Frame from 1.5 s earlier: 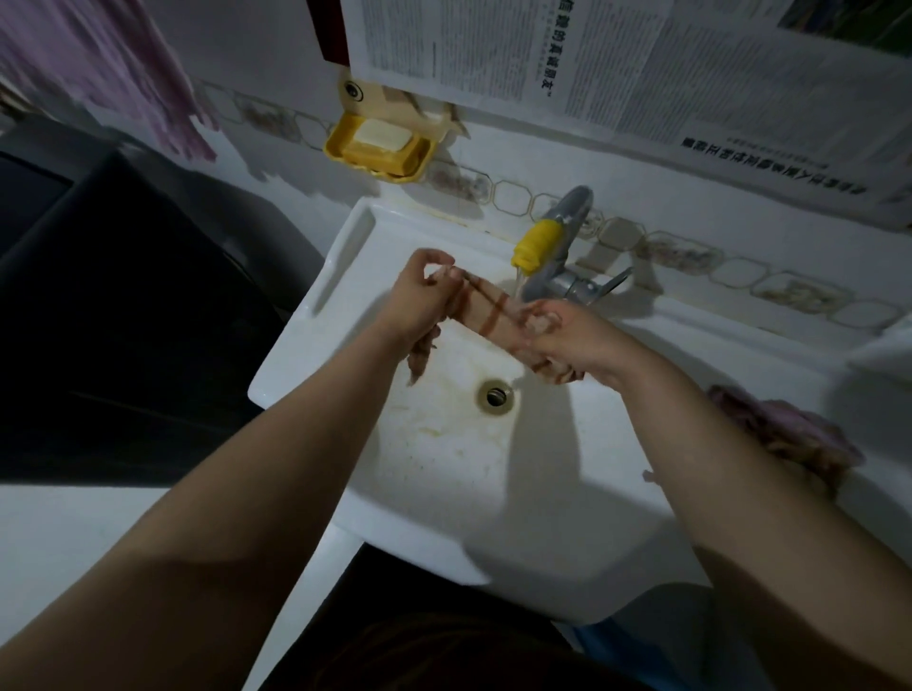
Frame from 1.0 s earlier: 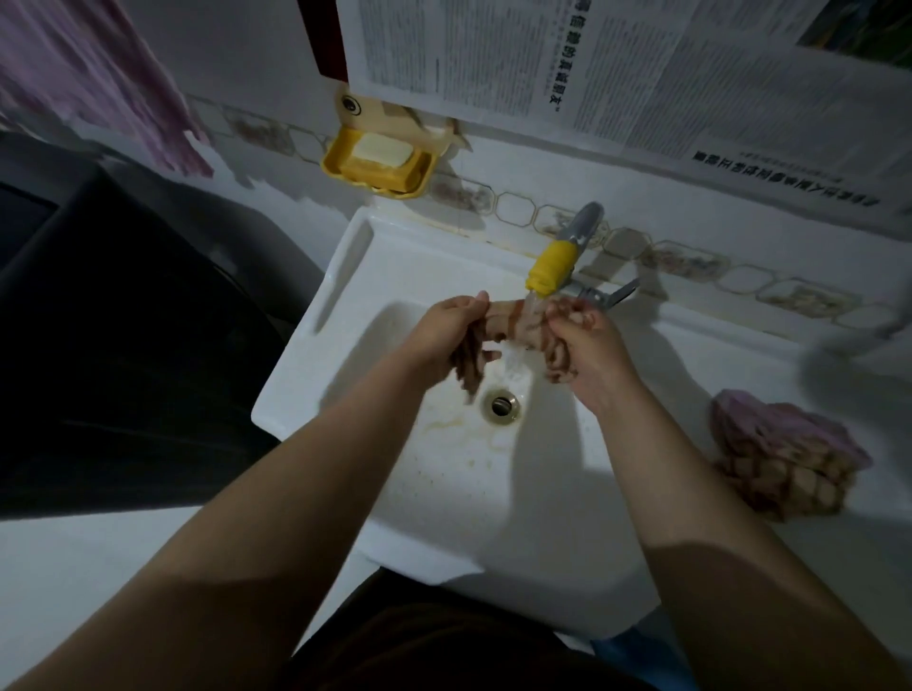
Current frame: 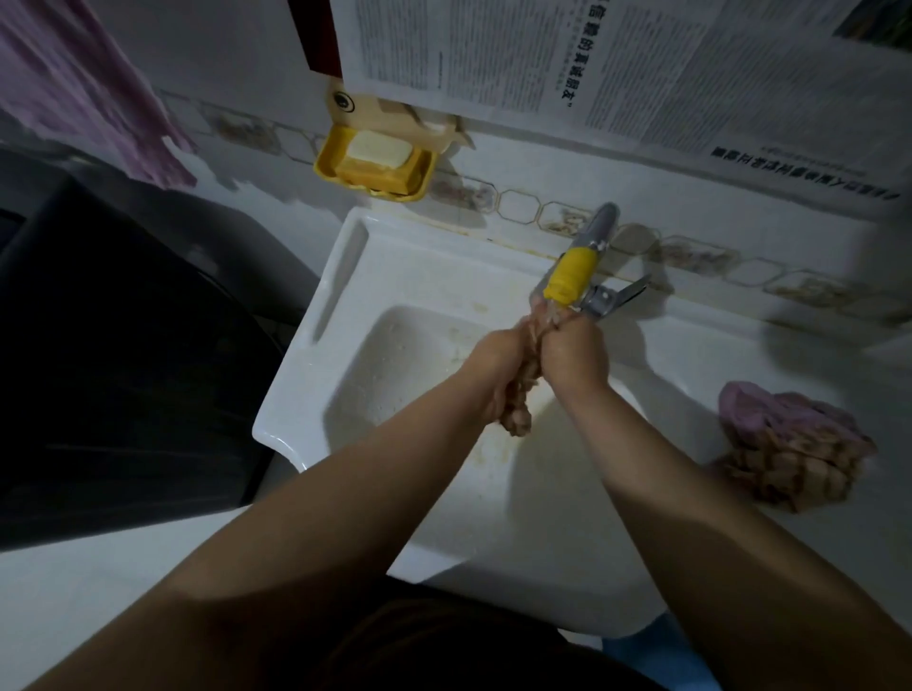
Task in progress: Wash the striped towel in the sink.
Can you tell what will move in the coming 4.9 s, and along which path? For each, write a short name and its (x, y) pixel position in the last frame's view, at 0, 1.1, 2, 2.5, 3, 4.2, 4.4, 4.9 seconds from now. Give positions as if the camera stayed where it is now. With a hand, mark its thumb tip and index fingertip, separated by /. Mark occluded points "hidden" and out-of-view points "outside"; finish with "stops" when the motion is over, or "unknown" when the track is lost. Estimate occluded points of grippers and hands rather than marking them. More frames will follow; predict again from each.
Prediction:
beige striped towel: (524, 368) (515, 375) (516, 342) (521, 384) (494, 369) (503, 368) (510, 384) (504, 359)
left hand: (536, 314)/(539, 359) (523, 306)/(532, 323) (467, 302)/(485, 326) unknown
right hand: (535, 299)/(533, 326) (523, 298)/(521, 335) (550, 310)/(544, 331) (518, 291)/(517, 323) (516, 305)/(512, 301) (483, 344)/(485, 287) (506, 327)/(490, 312) (527, 277)/(521, 293)

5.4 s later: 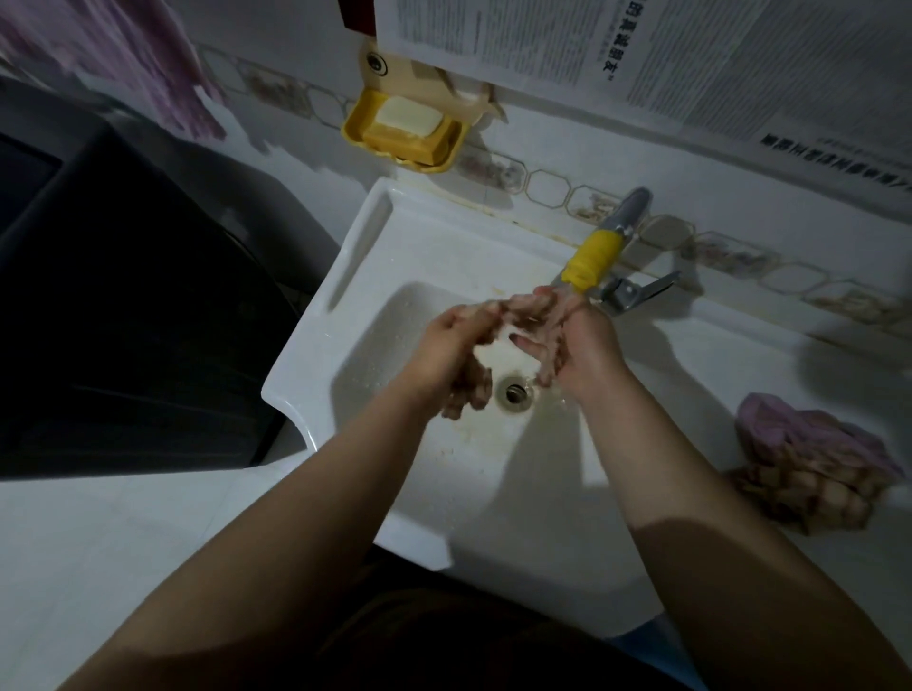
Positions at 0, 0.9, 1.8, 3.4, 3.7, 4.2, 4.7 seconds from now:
beige striped towel: (524, 321) (510, 353) (528, 338) (505, 383) (508, 382) (538, 360) (539, 364)
left hand: (499, 304)/(498, 335) (497, 319)/(492, 300) (502, 329)/(479, 330) (499, 291)/(512, 309) (508, 295)/(527, 305) (535, 313)/(538, 333) (549, 291)/(567, 323)
right hand: (553, 285)/(528, 294) (578, 305)/(543, 318) (556, 330)/(558, 326) (500, 279)/(506, 324) (513, 274)/(512, 318) (552, 258)/(547, 292) (559, 280)/(556, 297)

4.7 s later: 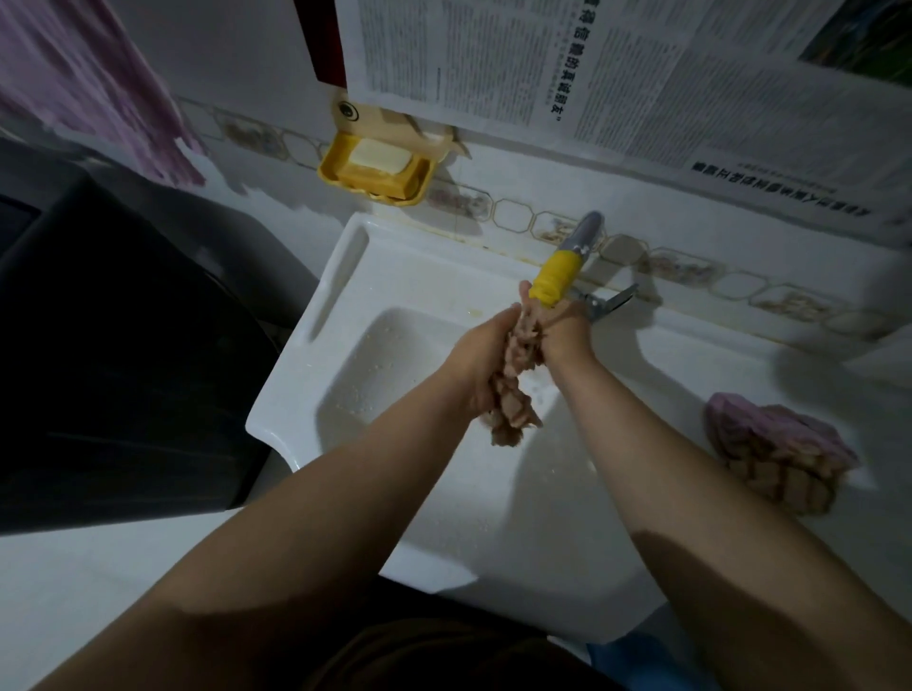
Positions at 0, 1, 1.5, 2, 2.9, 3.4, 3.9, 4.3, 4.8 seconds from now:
beige striped towel: (516, 378) (508, 363) (494, 336) (508, 370) (487, 348) (511, 374) (522, 352) (536, 362) (516, 388)
left hand: (520, 308)/(539, 337) (508, 341)/(555, 337) (523, 331)/(527, 343) (508, 356)/(524, 378) (422, 295)/(426, 321) (514, 356)/(530, 372) (498, 334)/(501, 377) (492, 373)/(491, 390) (449, 353)/(422, 388)
right hand: (529, 298)/(527, 313) (494, 402)/(505, 375) (489, 346)/(486, 317) (514, 281)/(502, 320) (525, 391)/(538, 372) (521, 287)/(519, 289) (569, 295)/(562, 320) (583, 278)/(620, 275) (605, 419)/(620, 413)

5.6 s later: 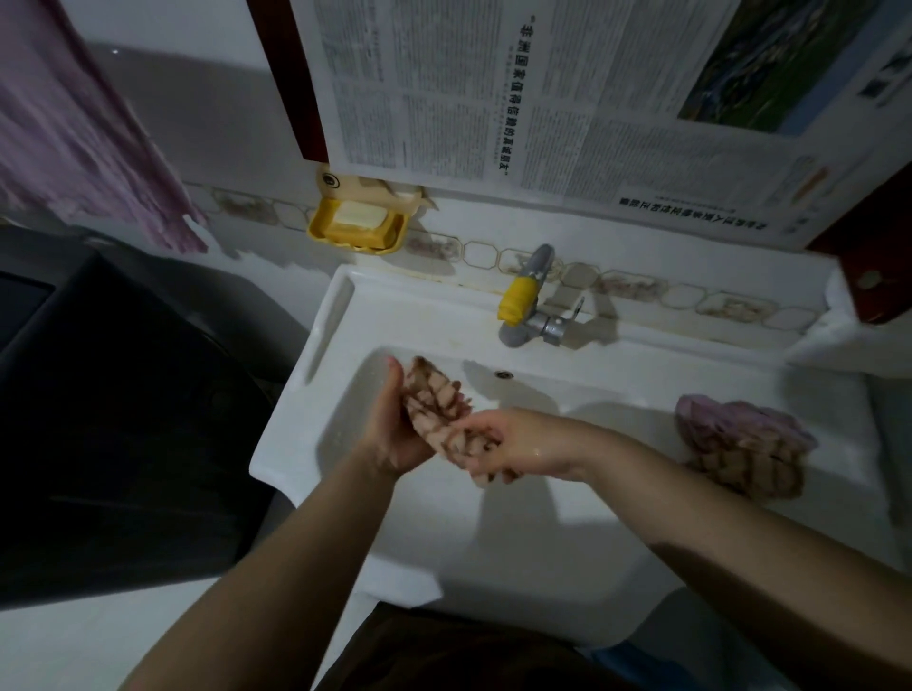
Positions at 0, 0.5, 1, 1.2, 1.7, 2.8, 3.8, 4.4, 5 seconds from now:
beige striped towel: (445, 420) (463, 403) (484, 420) (488, 416) (506, 422) (492, 426) (560, 441) (538, 462) (505, 432)
left hand: (402, 352)/(458, 374) (479, 459)/(490, 439) (464, 431)/(472, 389) (498, 398)/(500, 373) (480, 426)/(466, 426) (503, 416)/(510, 383) (567, 412)/(577, 456) (560, 507)/(551, 498) (515, 417)/(535, 395)
right hand: (470, 467)/(445, 446) (500, 400)/(455, 343) (491, 421)/(502, 408) (468, 441)/(495, 436) (481, 442)/(473, 439) (466, 464)/(493, 458) (538, 421)/(543, 367) (533, 428)/(535, 427) (474, 469)/(505, 467)

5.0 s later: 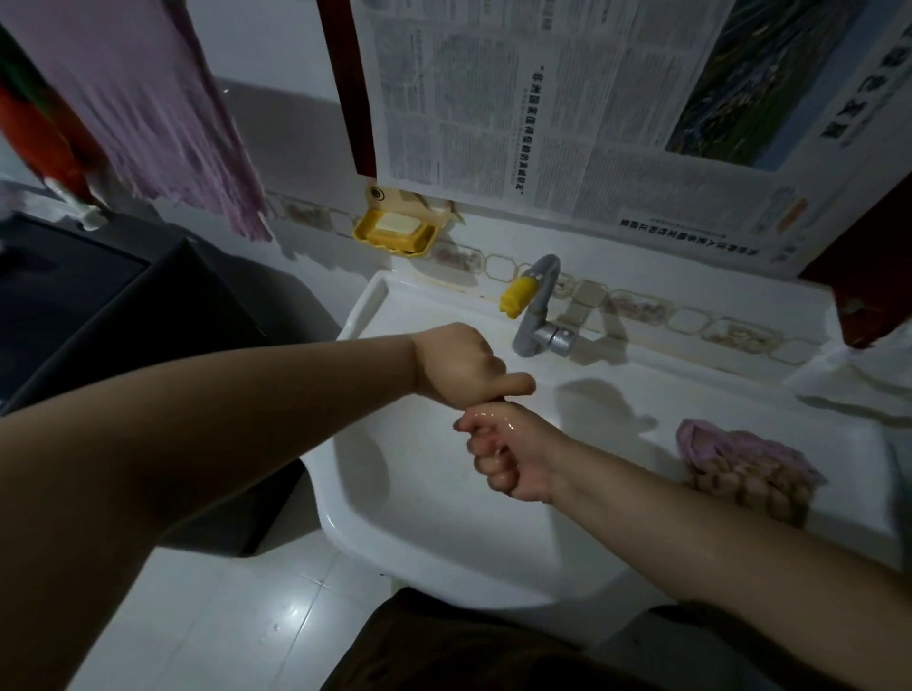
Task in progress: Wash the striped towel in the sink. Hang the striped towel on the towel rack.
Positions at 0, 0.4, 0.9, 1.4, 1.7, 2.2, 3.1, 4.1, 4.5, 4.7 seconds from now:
beige striped towel: (492, 403) (490, 372) (441, 385) (296, 322) (224, 281) (160, 279) (77, 215) outside outside outside
left hand: (504, 395)/(522, 375) (516, 354)/(510, 337) (435, 358)/(437, 335) (298, 320)/(315, 315) (190, 220)/(202, 227) (128, 218)/(152, 301) (9, 108)/(1, 125) outside outside outside
right hand: (460, 431)/(486, 429) (456, 398)/(497, 398) (424, 374)/(429, 393) (301, 305)/(306, 309) (203, 248)/(237, 271) (167, 193)/(163, 198) (142, 212)/(129, 240) outside outside outside

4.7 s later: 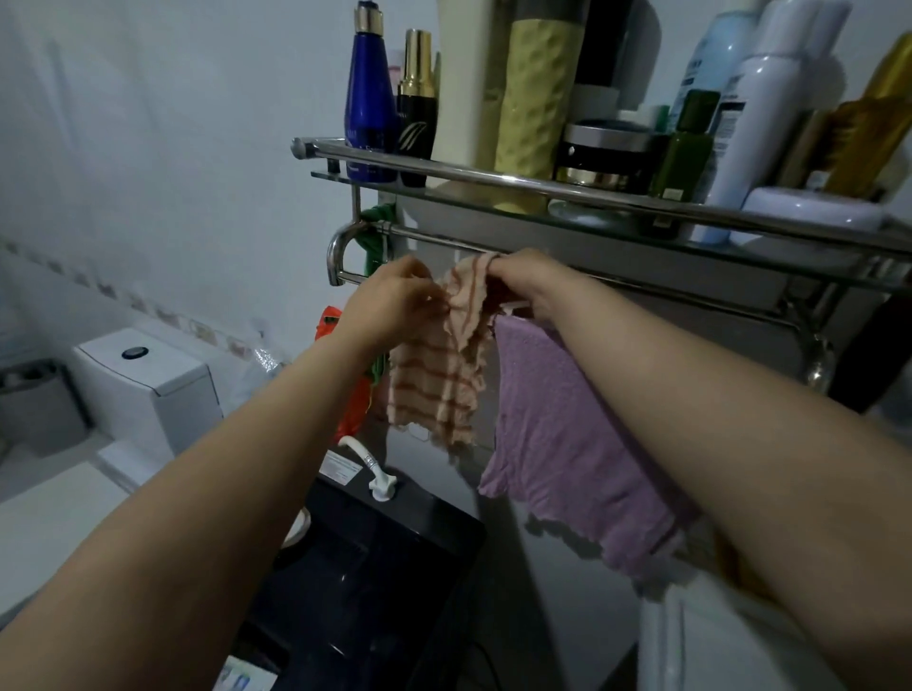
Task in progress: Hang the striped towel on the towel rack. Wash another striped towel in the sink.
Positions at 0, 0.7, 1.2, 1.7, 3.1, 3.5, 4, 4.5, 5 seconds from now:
left hand: (445, 307)/(442, 295) (391, 304)/(382, 311) (359, 277)/(356, 260) (475, 422)/(478, 416) outside outside outside outside outside
right hand: (474, 274)/(475, 286) (467, 314)/(478, 321) (479, 307)/(480, 303) (558, 424)/(542, 402) outside outside outside outside outside

